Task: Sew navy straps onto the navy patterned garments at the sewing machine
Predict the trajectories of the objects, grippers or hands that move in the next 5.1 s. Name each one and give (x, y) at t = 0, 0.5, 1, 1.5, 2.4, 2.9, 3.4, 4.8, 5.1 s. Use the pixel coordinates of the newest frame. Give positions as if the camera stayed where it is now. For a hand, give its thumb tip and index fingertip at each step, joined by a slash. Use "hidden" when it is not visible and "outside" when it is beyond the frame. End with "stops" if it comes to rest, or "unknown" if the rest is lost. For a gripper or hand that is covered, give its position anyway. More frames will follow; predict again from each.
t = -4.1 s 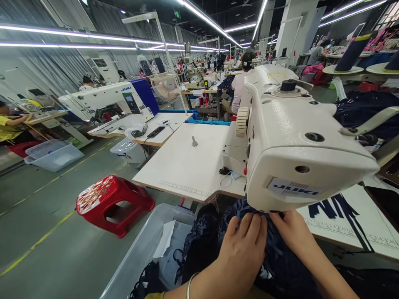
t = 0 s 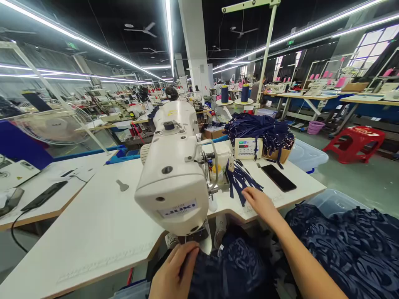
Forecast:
navy patterned garment: (231, 266) (229, 266) (214, 281) (212, 284) (214, 286) (214, 286) (222, 277) (226, 269) (225, 270)
navy strap: (241, 188) (260, 189) (229, 228) (205, 235) (202, 239) (202, 238) hidden hidden hidden
left hand: (196, 251)/(198, 245) (207, 258)/(202, 246) (201, 267)/(205, 254) (205, 270)/(203, 255) (207, 269)/(208, 251) (207, 271)/(207, 252) (212, 264)/(205, 243) (213, 258)/(205, 240) (213, 263)/(203, 242)
right hand: (245, 197)/(244, 199) (262, 191)/(263, 195) (225, 215)/(225, 222) (206, 232)/(211, 233) (205, 231)/(209, 232) (206, 232)/(209, 232) (206, 220)/(203, 218) (205, 216)/(203, 215) (205, 215)/(203, 215)

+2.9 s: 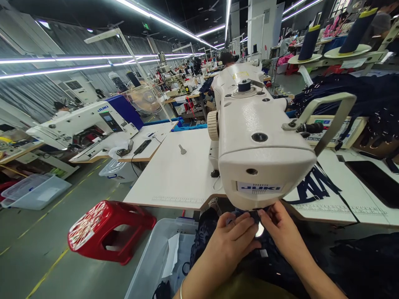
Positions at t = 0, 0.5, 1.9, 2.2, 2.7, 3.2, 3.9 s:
navy patterned garment: (265, 259) (273, 256) (277, 251) (276, 251) (274, 253) (276, 252) (276, 250)
left hand: (259, 244)/(260, 228) (265, 240)/(257, 219) (265, 236)/(257, 216) (265, 240)/(255, 217) (265, 243)/(257, 218) (263, 240)/(259, 218) (265, 237)/(259, 215)
right hand: (259, 209)/(261, 210) (258, 198)/(253, 194) (255, 193)/(252, 191) (255, 193)/(251, 191) (257, 198)/(254, 204) (258, 198)/(251, 197) (255, 196)/(251, 198)

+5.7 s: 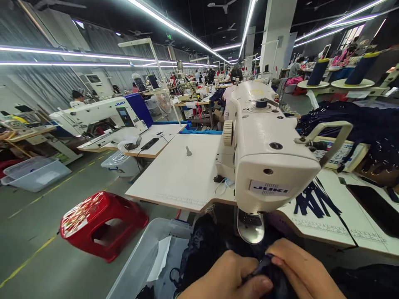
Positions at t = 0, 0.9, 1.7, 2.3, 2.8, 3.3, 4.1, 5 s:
navy patterned garment: (265, 274) (267, 260) (271, 261) (270, 255) (283, 254) (267, 256) (259, 261) (264, 261)
left hand: (266, 275)/(248, 287) (258, 244)/(260, 226) (262, 240)/(259, 222) (259, 240)/(255, 221) outside/(262, 225) (226, 243)/(235, 225) (242, 241)/(254, 231) (240, 243)/(254, 228)
right hand: (271, 250)/(262, 251) (264, 214)/(265, 217) (263, 215)/(264, 213) (268, 220)/(271, 222) unknown

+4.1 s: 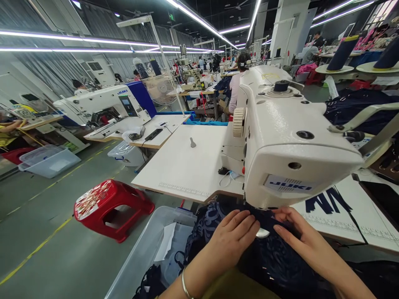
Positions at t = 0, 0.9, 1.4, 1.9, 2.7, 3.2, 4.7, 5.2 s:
navy patterned garment: (265, 253) (269, 254) (271, 253) (271, 253) (269, 252) (269, 241) (309, 262) (307, 264)
left hand: (247, 233)/(260, 224) (246, 235)/(261, 221) (248, 237)/(260, 220) (252, 238)/(261, 220) (252, 239)/(259, 220) (245, 228)/(259, 216) unknown
right hand: (275, 222)/(273, 212) (269, 215)/(259, 204) (268, 212)/(258, 210) (268, 211)/(258, 208) (268, 212)/(263, 217) (272, 206)/(266, 200) outside outside

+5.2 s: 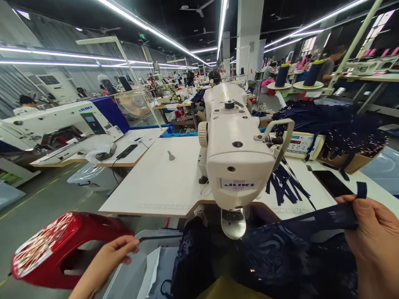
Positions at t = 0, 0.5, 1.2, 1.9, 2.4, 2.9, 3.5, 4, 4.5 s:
navy patterned garment: (274, 256) (254, 262) (246, 275) (251, 272) (244, 269) (249, 278) (254, 275) (253, 276) (254, 268)
navy strap: (360, 191) (269, 233) (237, 240) (249, 242) (242, 246) (243, 249) (262, 247) (272, 264) (261, 239)
left hand: (140, 242)/(133, 245) (192, 229)/(194, 231) (235, 256)/(239, 249) (242, 255)/(243, 249) (232, 251)/(233, 249) (244, 258)/(241, 256) (249, 263)/(251, 258) (250, 265)/(249, 253) (247, 254)/(248, 254)
right hand: (351, 199)/(344, 199) (264, 245)/(261, 238) (246, 246)/(238, 240) (255, 237)/(252, 235) (250, 256)/(245, 255) (247, 253)/(245, 255) (252, 259)/(251, 258) (258, 262)/(257, 264) (250, 244)/(249, 245)

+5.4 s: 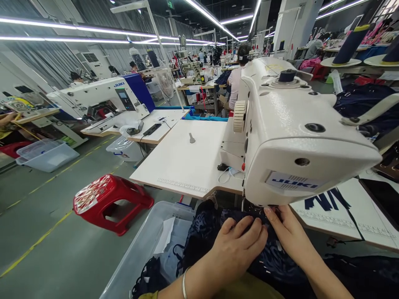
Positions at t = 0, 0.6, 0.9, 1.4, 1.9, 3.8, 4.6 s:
navy patterned garment: (271, 257) (274, 256) (276, 256) (278, 254) (277, 251) (263, 250) (272, 255)
left hand: (257, 241)/(266, 230) (258, 235)/(265, 221) (261, 234)/(263, 217) (261, 233)/(263, 214) (261, 234)/(263, 214) (209, 213)/(206, 206) (228, 222)/(224, 215)
right hand: (266, 208)/(263, 199) (267, 202)/(264, 205) (266, 199)/(259, 194) (265, 197)/(259, 191) (265, 196)/(261, 192) (296, 240)/(295, 247) (305, 251)/(305, 256)

